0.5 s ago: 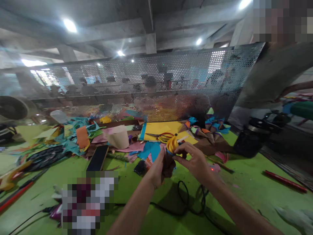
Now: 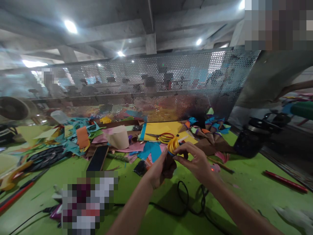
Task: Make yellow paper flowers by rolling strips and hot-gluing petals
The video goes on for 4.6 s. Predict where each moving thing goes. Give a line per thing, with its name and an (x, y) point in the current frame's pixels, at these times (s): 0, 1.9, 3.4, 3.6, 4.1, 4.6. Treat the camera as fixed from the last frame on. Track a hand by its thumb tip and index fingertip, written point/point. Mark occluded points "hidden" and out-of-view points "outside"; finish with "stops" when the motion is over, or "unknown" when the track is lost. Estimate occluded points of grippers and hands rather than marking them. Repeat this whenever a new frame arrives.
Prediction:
thin blue paper strip: (171, 155) hidden (172, 153) (172, 154) (174, 153) (178, 146)
left hand: (168, 147)/(173, 160) (171, 148)/(177, 159) (165, 146)/(173, 157) (167, 147)/(173, 159) (169, 149)/(173, 155) (160, 144)/(170, 155)
right hand: (174, 156)/(175, 154) (178, 154)/(178, 153) (178, 151)/(178, 151) (176, 154)/(175, 153) (178, 151)/(179, 150) (181, 146)/(181, 146)

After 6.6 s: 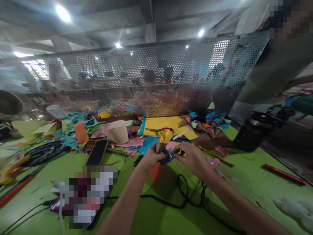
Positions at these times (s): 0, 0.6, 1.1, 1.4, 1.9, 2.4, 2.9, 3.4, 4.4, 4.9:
thin blue paper strip: (171, 155) (173, 152) (170, 153) (173, 151) (172, 147) (179, 146) (174, 150) (172, 155) (173, 151) (176, 150)
left hand: (170, 155)/(164, 149) (174, 157)/(168, 145) (173, 156)/(167, 146) (172, 156)/(167, 146) (171, 154)/(166, 146) (174, 157)/(168, 146) (171, 150)/(163, 147) (171, 148)/(164, 148) (175, 151)/(167, 146) (176, 153)/(169, 147)
right hand: (174, 154)/(174, 154) (174, 150)/(174, 150) (174, 154)/(170, 151) (174, 150)/(175, 150) (175, 149)/(173, 145) (176, 145)/(177, 146) (174, 150)/(174, 150) (173, 156)/(171, 155) (175, 153)/(174, 152) (177, 149)/(177, 149)

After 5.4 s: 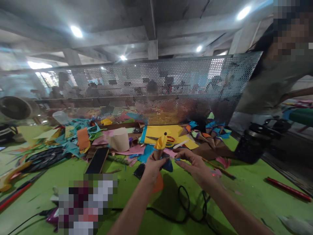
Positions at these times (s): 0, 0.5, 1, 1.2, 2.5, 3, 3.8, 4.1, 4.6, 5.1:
yellow paper flower on brown cone: (165, 149) (163, 149) (163, 148) (162, 157) hidden hidden hidden hidden hidden hidden
right hand: (176, 160)/(176, 160) (174, 162)/(173, 161) (176, 158)/(176, 157) (176, 157)/(177, 156) (178, 161)/(177, 155) (177, 159)/(177, 156) (179, 156)/(179, 156) (177, 159)/(176, 156) (180, 156)/(180, 158) (178, 156)/(176, 153)

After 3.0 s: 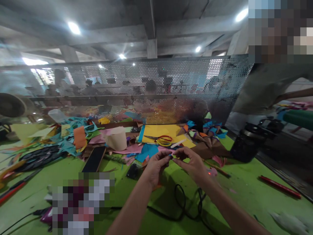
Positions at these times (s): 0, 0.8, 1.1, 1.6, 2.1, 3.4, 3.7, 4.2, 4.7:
thin blue paper strip: (173, 157) (174, 156) (171, 156) (173, 155) (173, 154) (176, 149) (177, 153) (172, 155) (173, 154)
left hand: (173, 157)/(171, 153) (170, 152)/(167, 155) (169, 149)/(167, 160) (170, 150)/(172, 164) (172, 153)/(172, 158) (171, 153)/(172, 152) (177, 157)/(179, 157) (170, 154)/(171, 154) (171, 154)/(171, 157)
right hand: (174, 158)/(174, 155) (175, 155)/(176, 155) (174, 158)/(173, 155) (176, 155)/(177, 157) (175, 155)/(173, 152) (179, 148)/(181, 159) (178, 150)/(180, 161) (173, 155)/(174, 153) (176, 153)/(177, 155)

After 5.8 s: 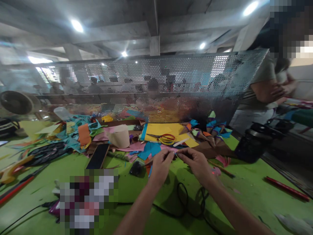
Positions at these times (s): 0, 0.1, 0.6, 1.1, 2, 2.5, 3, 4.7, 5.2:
yellow paper flower on brown cone: hidden hidden hidden hidden (161, 155) (173, 147) (178, 148) stops
left hand: (174, 152)/(175, 159) (174, 152)/(175, 159) (173, 152)/(173, 159) (172, 151)/(173, 158) (156, 162)/(155, 158) (166, 159)/(165, 144) (177, 159)/(175, 149) (175, 151)/(175, 149) (176, 149)/(176, 149)

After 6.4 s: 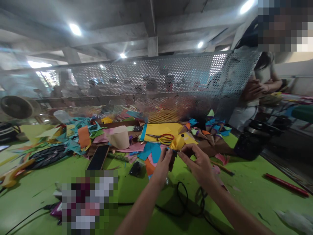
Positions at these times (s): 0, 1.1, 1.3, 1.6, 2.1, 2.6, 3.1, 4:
yellow paper flower on brown cone: (176, 147) (175, 148) (175, 148) (176, 148) (177, 147) (177, 147) (170, 144) (171, 143)
thin blue paper strip: (175, 152) (174, 152) (174, 152) (175, 152) (175, 151) (175, 152) (168, 146) (166, 146)
left hand: (171, 148)/(174, 150) (168, 147)/(174, 155) (169, 147)/(175, 156) (170, 148)/(175, 155) (172, 149)/(174, 156) (172, 149)/(174, 154) (171, 155)/(168, 155) (171, 154)/(170, 153)
right hand: (180, 152)/(182, 153) (178, 153)/(183, 152) (178, 152)/(184, 152) (179, 151)/(184, 151) (178, 151)/(185, 154) (180, 149)/(185, 153) (179, 160)/(177, 158) (174, 163)/(171, 157)

